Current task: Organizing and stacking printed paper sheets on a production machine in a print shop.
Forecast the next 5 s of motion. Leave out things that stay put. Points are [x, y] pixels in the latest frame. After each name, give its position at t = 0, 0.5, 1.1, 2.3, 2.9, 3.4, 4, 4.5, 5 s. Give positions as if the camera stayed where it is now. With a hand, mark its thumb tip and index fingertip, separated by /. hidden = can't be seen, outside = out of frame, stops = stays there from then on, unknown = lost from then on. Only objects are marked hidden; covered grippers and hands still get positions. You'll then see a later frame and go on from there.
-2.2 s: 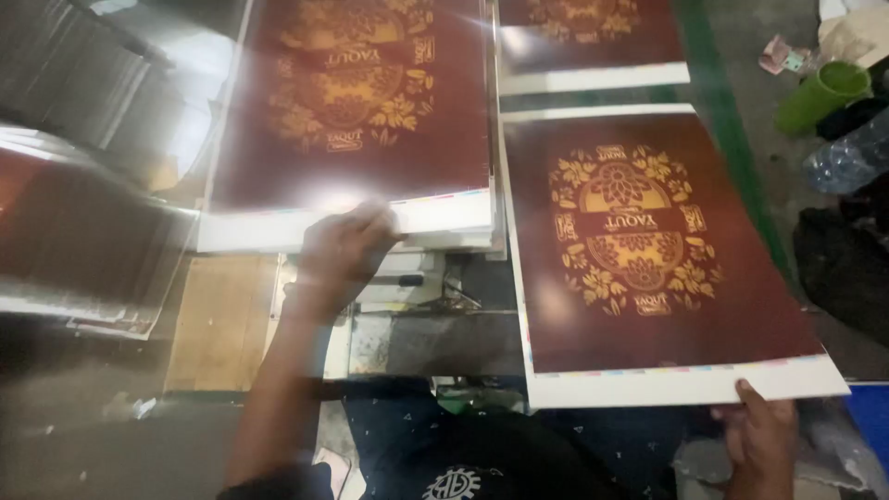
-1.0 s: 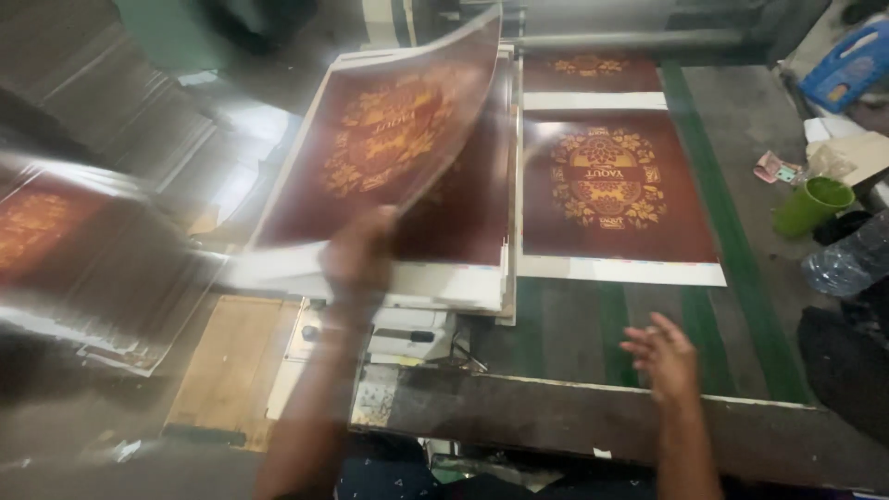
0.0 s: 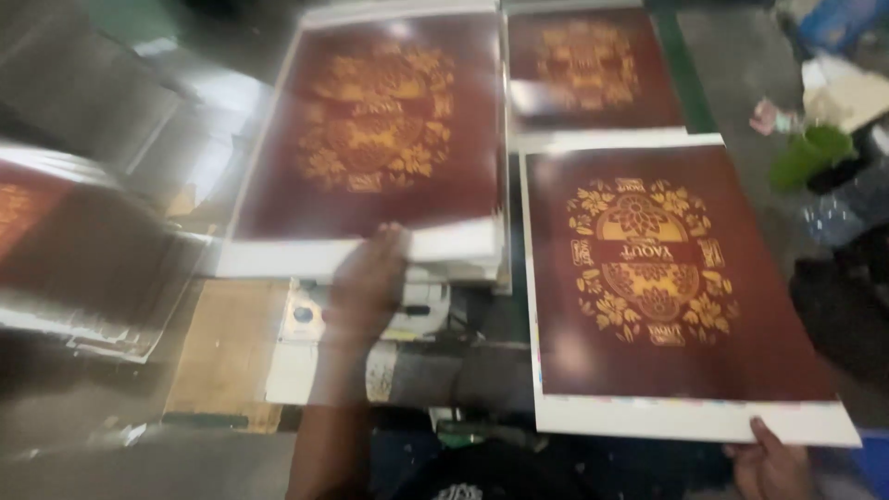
maroon and gold printed sheet: [647, 256] [611, 198] [616, 150] [616, 150] hidden hidden hidden hidden hidden
maroon and gold printed sheet: [378, 111] [374, 106] [390, 90] [650, 261] [618, 172] [641, 135] [641, 135] [641, 135] hidden
maroon and gold printed sheet: hidden hidden hidden [376, 90] [359, 71] [447, 121] [624, 196] [662, 264] [632, 197]
maroon and gold printed sheet: hidden hidden hidden hidden hidden [272, 131] [272, 131] [382, 104] [376, 92]
left hand: [400, 259]/[403, 233] [410, 271]/[398, 237] [383, 199]/[380, 191] [418, 248]/[391, 199] [399, 215]/[386, 196] [513, 295]/[517, 261] [437, 242]/[411, 196] [397, 212]/[387, 209] [387, 223]/[384, 210]
right hand: [752, 418]/[765, 399] [694, 309]/[695, 301] [665, 325]/[670, 306] [790, 445]/[798, 428] [723, 293]/[725, 279] [609, 340]/[606, 306] [749, 395]/[765, 384] [791, 449]/[801, 434] [718, 326]/[727, 312]

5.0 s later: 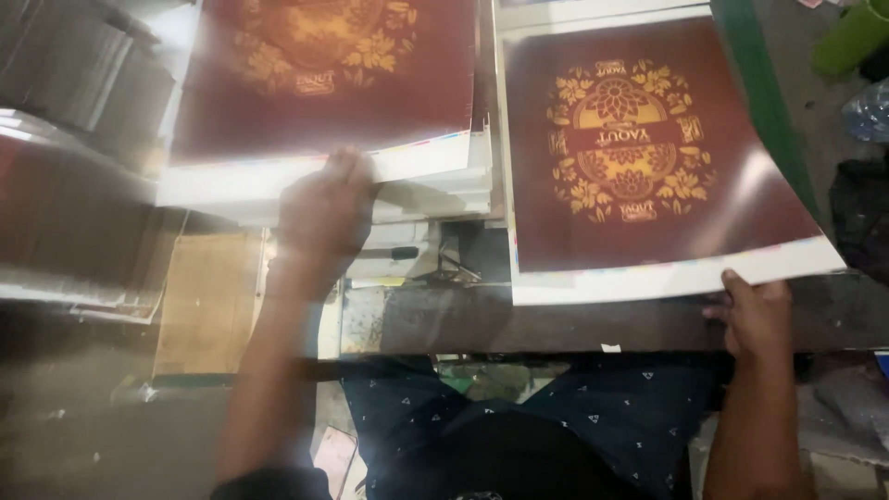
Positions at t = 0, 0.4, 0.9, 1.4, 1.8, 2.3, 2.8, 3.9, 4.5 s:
maroon and gold printed sheet: [625, 137] [582, 21] [582, 21] [582, 21] [582, 21] [582, 21] [582, 21] hidden hidden
maroon and gold printed sheet: [331, 35] [338, 33] [524, 65] [659, 188] [650, 210] [625, 155] [564, 8] stops
maroon and gold printed sheet: hidden hidden [290, 41] [290, 41] [328, 50] [324, 6] [374, 75] [665, 243] [625, 171]
maroon and gold printed sheet: hidden hidden hidden hidden hidden hidden [209, 71] [337, 55] [330, 30]
left hand: [366, 185]/[361, 171] [408, 196]/[404, 167] [540, 332]/[548, 289] [406, 213]/[369, 162] [379, 185]/[364, 160] [367, 202]/[370, 185] [523, 282]/[530, 239] [364, 194]/[353, 181] [364, 211]/[365, 180]
right hand: [726, 274]/[736, 259] [695, 298]/[704, 279] [660, 281]/[661, 253] [784, 378]/[780, 381] [784, 399]/[783, 393] [734, 289]/[740, 278] [626, 306]/[624, 274] [821, 415]/[822, 414] [731, 303]/[742, 288]

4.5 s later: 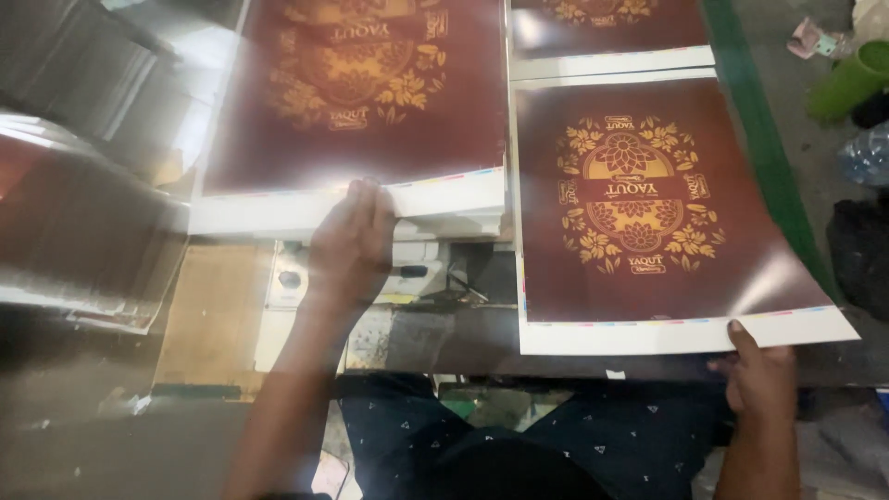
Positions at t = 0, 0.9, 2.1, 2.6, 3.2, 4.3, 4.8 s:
maroon and gold printed sheet: [635, 190] [589, 6] [589, 6] [589, 6] hidden hidden hidden
maroon and gold printed sheet: [358, 42] [503, 113] [636, 210] [626, 23] stops
maroon and gold printed sheet: hidden [277, 36] [354, 38] [349, 52] [495, 118] [653, 214] [635, 167]
maroon and gold printed sheet: hidden hidden hidden hidden [281, 73] [366, 53] [368, 47]
left hand: [378, 218]/[380, 188] [525, 339]/[511, 289] [390, 220]/[383, 207] [347, 182]/[350, 172] [536, 355]/[539, 301] [378, 234]/[380, 200] [335, 223]/[354, 178]
right hand: [732, 324]/[742, 310] [662, 308]/[671, 282] [763, 388]/[772, 380] [745, 330]/[764, 309] [652, 296]/[655, 268] [783, 396]/[801, 379] [748, 301]/[754, 286]

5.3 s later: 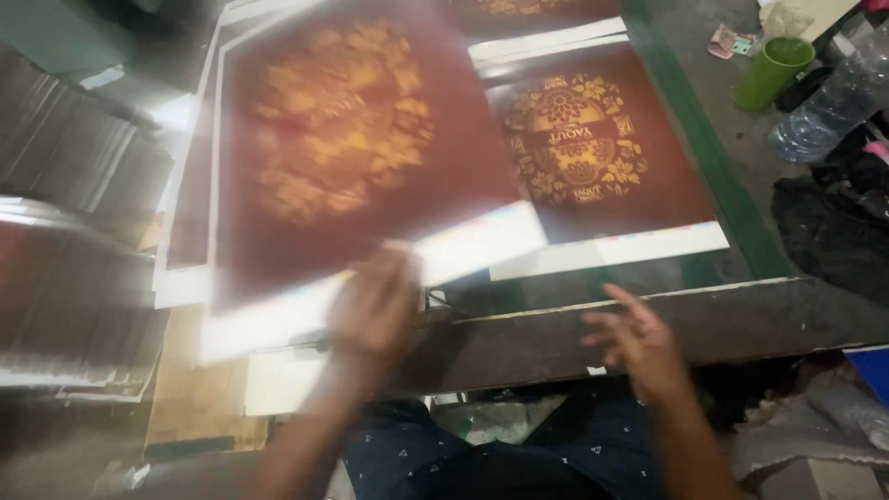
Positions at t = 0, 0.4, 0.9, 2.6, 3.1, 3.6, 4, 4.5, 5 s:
maroon and gold printed sheet: [344, 122] [440, 139] [602, 187] hidden hidden [520, 84] hidden hidden hidden
maroon and gold printed sheet: hidden [248, 132] [302, 115] [426, 128] [568, 206] [617, 232] [586, 192] [582, 136] [582, 136]
maroon and gold printed sheet: hidden hidden hidden [224, 140] [288, 144] [284, 139] [304, 107] [343, 108] [448, 129]
left hand: [408, 279]/[413, 256] [507, 351]/[492, 298] [346, 280]/[340, 235] [555, 336]/[544, 285] [379, 264]/[353, 222] [331, 265]/[330, 230] [329, 270]/[327, 239] [376, 265]/[380, 238] [491, 328]/[479, 287]
right hand: [608, 320]/[608, 288] [608, 289]/[603, 269] [763, 363]/[768, 355] [645, 288]/[629, 280] unknown

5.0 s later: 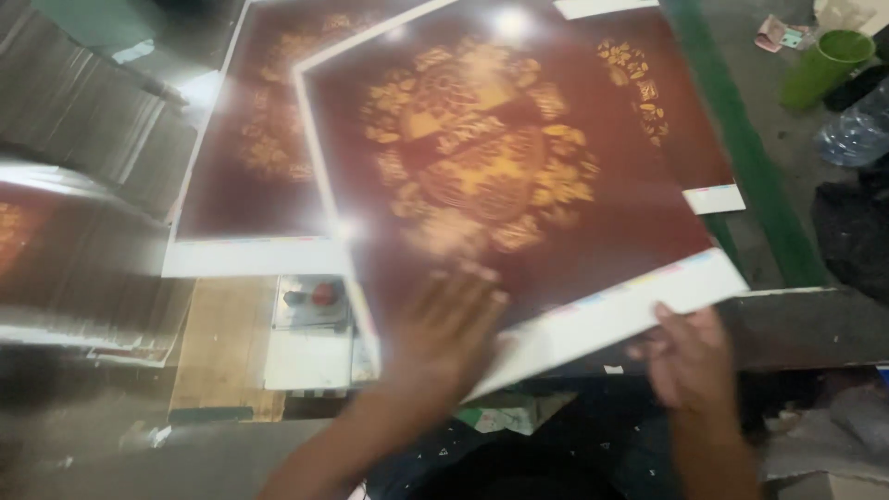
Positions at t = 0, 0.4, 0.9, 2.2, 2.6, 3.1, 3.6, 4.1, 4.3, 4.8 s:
maroon and gold printed sheet: [475, 142] [629, 193] [645, 237] [627, 89] [627, 89] [627, 89] [627, 89] [627, 89] [627, 89] hidden
maroon and gold printed sheet: [271, 118] [328, 100] [322, 105] [437, 108] [437, 89] [591, 185] [623, 232] [600, 165] [595, 145] [595, 145]
maroon and gold printed sheet: hidden hidden hidden [250, 103] [250, 103] [320, 107] [319, 118] [307, 126] [315, 138] [443, 135]
left hand: [505, 341]/[495, 298] [375, 294]/[358, 242] [333, 266]/[340, 236] [566, 352]/[553, 302] [521, 344]/[507, 284] [419, 280]/[367, 220] [363, 259]/[366, 230] [368, 281]/[366, 248] [360, 285]/[363, 255] [551, 363]/[552, 316]
right hand: [658, 305]/[659, 271] [813, 390]/[821, 383] [815, 419]/[824, 402] [626, 297]/[618, 269] [600, 261]/[591, 240] [755, 353]/[762, 339] [770, 382]/[790, 359] [717, 270]/[725, 255] [726, 276]/[756, 265] [581, 325]/[575, 304]

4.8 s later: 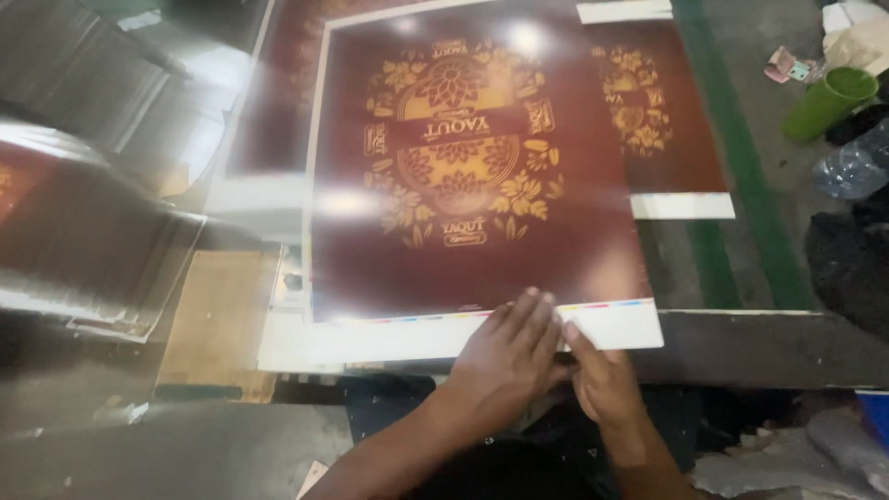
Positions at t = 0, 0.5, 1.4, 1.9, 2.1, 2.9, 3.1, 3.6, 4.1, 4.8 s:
maroon and gold printed sheet: [458, 132] [566, 193] [622, 197] [646, 2] stops
maroon and gold printed sheet: [278, 83] [278, 83] [384, 39] [352, 96] [372, 83] [374, 21] [376, 31] [543, 95] [648, 184] [628, 59]
maroon and gold printed sheet: hidden hidden hidden hidden hidden hidden hidden [337, 49] [389, 28] [393, 14]
left hand: [541, 359]/[546, 313] [430, 193]/[397, 131] [396, 152]/[385, 147] [384, 155]/[379, 137] [389, 153]/[383, 136] [379, 168]/[373, 138] [387, 161]/[380, 133] [560, 318]/[553, 267] [425, 177]/[387, 139] [389, 164]/[393, 143]
right hand: [571, 330]/[567, 310] [726, 373]/[739, 356] [725, 294]/[741, 282] [705, 279]/[727, 266] [636, 309]/[640, 284] [603, 152]/[635, 126] [556, 212]/[579, 177] [596, 277]/[597, 259] [723, 308]/[734, 293] [687, 192]/[704, 188]

